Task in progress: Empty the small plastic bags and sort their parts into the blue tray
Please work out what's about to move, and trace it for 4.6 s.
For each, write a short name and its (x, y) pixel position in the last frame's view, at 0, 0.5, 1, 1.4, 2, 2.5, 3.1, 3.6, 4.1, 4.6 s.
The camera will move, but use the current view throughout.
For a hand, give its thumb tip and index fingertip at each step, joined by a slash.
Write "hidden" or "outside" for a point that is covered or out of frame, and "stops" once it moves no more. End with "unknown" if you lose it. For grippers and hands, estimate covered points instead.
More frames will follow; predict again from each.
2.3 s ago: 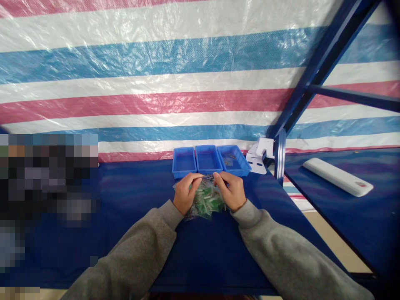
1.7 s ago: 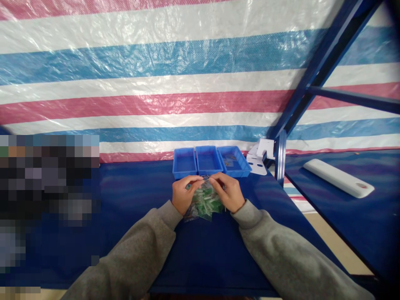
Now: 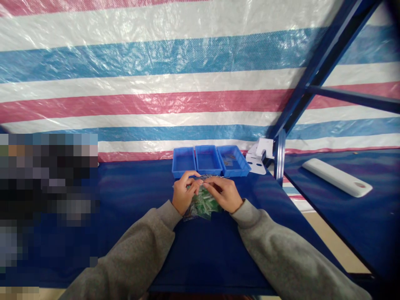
small clear plastic bag: (202, 182) (206, 180) (206, 181) (204, 182) (207, 181) (210, 182) (210, 180) (205, 179) (206, 180) (204, 177)
left hand: (201, 181)/(201, 177) (198, 176)/(197, 178) (200, 180)/(199, 179) (202, 183)/(201, 179) (199, 178)/(196, 184) (197, 152)/(196, 153) (189, 175)/(194, 175) (200, 181)/(201, 173) (203, 183)/(202, 180) (202, 183)/(201, 182)
right hand: (206, 186)/(204, 186) (212, 179)/(212, 188) (213, 179)/(211, 187) (207, 186)/(205, 184) (215, 178)/(212, 187) (217, 177)/(214, 186) (210, 181)/(209, 177) (213, 176)/(211, 177) (213, 179)/(211, 177) (209, 181)/(207, 183)

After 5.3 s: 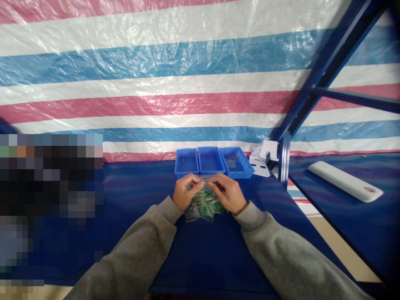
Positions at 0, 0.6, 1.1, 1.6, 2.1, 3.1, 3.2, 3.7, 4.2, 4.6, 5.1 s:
small clear plastic bag: (206, 181) (207, 182) (207, 184) (208, 183) (207, 182) (205, 181) (207, 182) (206, 177) (207, 181) (231, 161) (232, 163)
left hand: (204, 184)/(201, 185) (204, 183)/(204, 178) (202, 180)/(203, 179) (204, 182)/(201, 177) (204, 184)/(204, 181) (200, 178)/(197, 172) (198, 177)/(201, 177) (203, 180)/(198, 171) (202, 179)/(197, 173) (196, 175)/(199, 178) (197, 176)/(199, 179)
right hand: (211, 185)/(209, 186) (211, 186)/(211, 190) (211, 188)/(208, 181) (217, 182)/(211, 177) (214, 182)/(211, 182) (215, 185)/(208, 177) (214, 183)/(209, 179) (215, 184)/(207, 178) (214, 187)/(207, 177) (234, 166)/(232, 167) (216, 182)/(217, 184)

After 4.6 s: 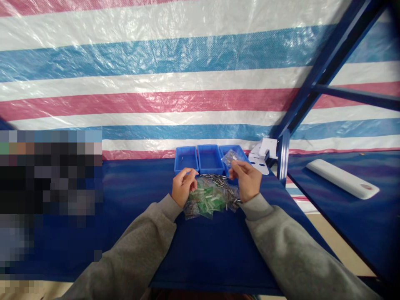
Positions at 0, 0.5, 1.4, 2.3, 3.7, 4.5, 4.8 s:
small clear plastic bag: hidden hidden (216, 178) (207, 180) stops
left hand: (195, 172)/(198, 175) (197, 174)/(199, 177) (197, 174)/(200, 177) (201, 179)/(203, 180) (199, 178)/(200, 180) (205, 182)/(200, 176) (205, 183)/(203, 176)
right hand: (233, 163)/(231, 164) (215, 180)/(217, 182) (220, 171)/(218, 171) (212, 177)/(211, 179) (214, 176)/(210, 177) (209, 183)/(205, 181) (212, 179)/(211, 182)

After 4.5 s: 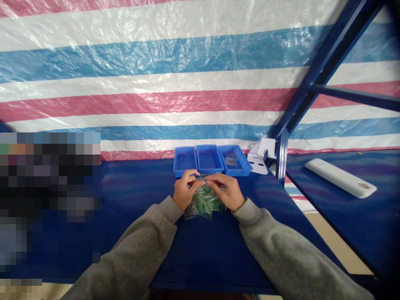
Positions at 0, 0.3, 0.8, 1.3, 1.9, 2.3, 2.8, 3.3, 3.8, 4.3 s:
left hand: (204, 182)/(199, 176) (205, 182)/(202, 176) (199, 180)/(198, 192) (200, 181)/(200, 194) (198, 178)/(203, 176) (199, 178)/(200, 181) (205, 185)/(206, 184) (199, 178)/(199, 178) (202, 180)/(202, 173) (200, 178)/(199, 188)
right hand: (208, 183)/(205, 181) (211, 179)/(210, 182) (208, 183)/(208, 188) (207, 184)/(212, 193) (214, 178)/(216, 194) (214, 178)/(215, 193) (215, 177)/(216, 191) (206, 185)/(206, 184) (211, 180)/(212, 191) (210, 181)/(207, 182)

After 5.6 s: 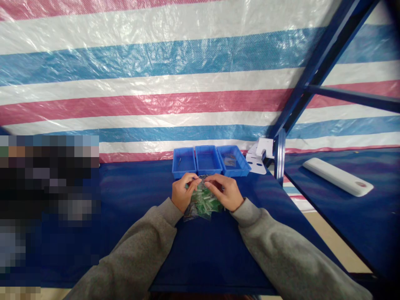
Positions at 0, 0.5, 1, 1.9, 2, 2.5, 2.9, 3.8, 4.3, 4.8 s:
left hand: (200, 181)/(200, 181) (200, 181)/(200, 188) (202, 183)/(202, 181) (199, 181)/(204, 177) (199, 181)/(203, 176) (201, 182)/(203, 177) (201, 182)/(198, 195) (203, 184)/(203, 185) stops

